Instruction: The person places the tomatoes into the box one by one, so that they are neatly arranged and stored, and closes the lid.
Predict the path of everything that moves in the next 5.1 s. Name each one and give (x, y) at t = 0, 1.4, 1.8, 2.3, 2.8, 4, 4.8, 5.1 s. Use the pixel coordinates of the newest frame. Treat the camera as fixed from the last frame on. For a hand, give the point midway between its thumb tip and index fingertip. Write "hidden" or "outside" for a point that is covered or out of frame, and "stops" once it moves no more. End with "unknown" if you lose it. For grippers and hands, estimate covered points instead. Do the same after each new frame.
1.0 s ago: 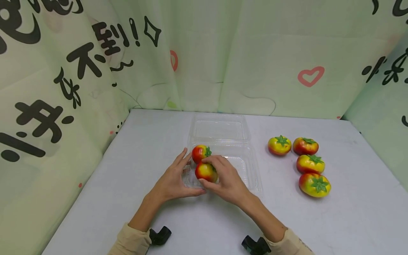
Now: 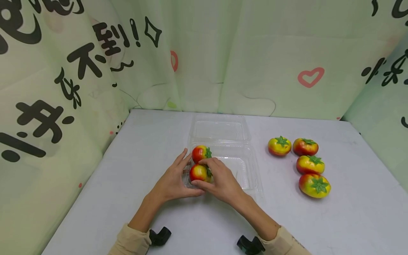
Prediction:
right hand: (202, 172) (210, 170) (215, 167) (223, 164) (231, 164) (248, 162) (257, 161) (260, 161)

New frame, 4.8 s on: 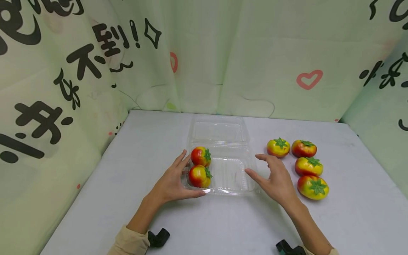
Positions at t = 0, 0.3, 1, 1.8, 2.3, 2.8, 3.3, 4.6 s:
right hand: (256, 163) (259, 163) (266, 162) (275, 162) (280, 162) (289, 161) (294, 162) (307, 170)

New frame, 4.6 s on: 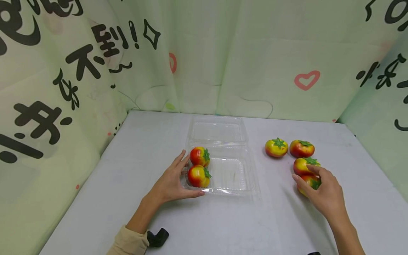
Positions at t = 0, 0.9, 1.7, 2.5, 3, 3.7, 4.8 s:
red and yellow tomato: (310, 186) (310, 187) (309, 182) (301, 174) (296, 170) (287, 166) (272, 158)
right hand: (305, 170) (306, 179) (304, 175) (296, 167) (290, 163) (284, 158) (269, 153)

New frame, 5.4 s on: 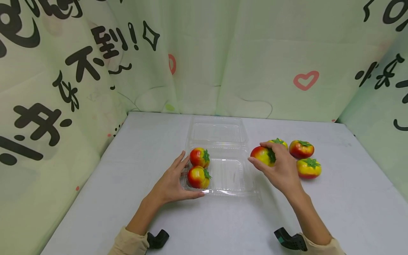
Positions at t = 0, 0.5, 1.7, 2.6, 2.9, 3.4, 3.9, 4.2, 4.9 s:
red and yellow tomato: (263, 157) (255, 156) (239, 156) (229, 157) (227, 157) (223, 158) stops
right hand: (260, 151) (252, 150) (237, 151) (227, 152) (225, 152) (222, 153) stops

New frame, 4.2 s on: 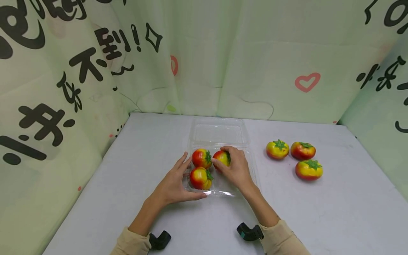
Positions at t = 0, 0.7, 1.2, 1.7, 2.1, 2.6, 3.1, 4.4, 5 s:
right hand: (222, 154) (222, 155) (226, 154) (235, 154) (241, 154) (250, 154) (257, 154) (278, 155) (285, 155)

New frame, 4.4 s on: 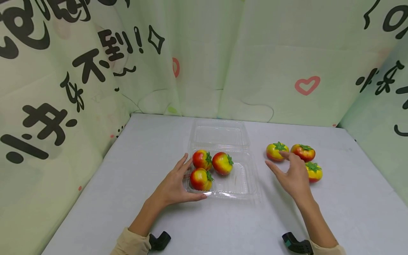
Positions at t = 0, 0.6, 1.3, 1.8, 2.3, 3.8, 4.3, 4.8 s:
red and yellow tomato: (312, 172) (312, 172) (312, 172) (312, 172) (308, 170) (308, 171) (303, 167) (299, 163)
right hand: (278, 157) (285, 157) (293, 158) (297, 160) (303, 164) (306, 168) (301, 163) (296, 161)

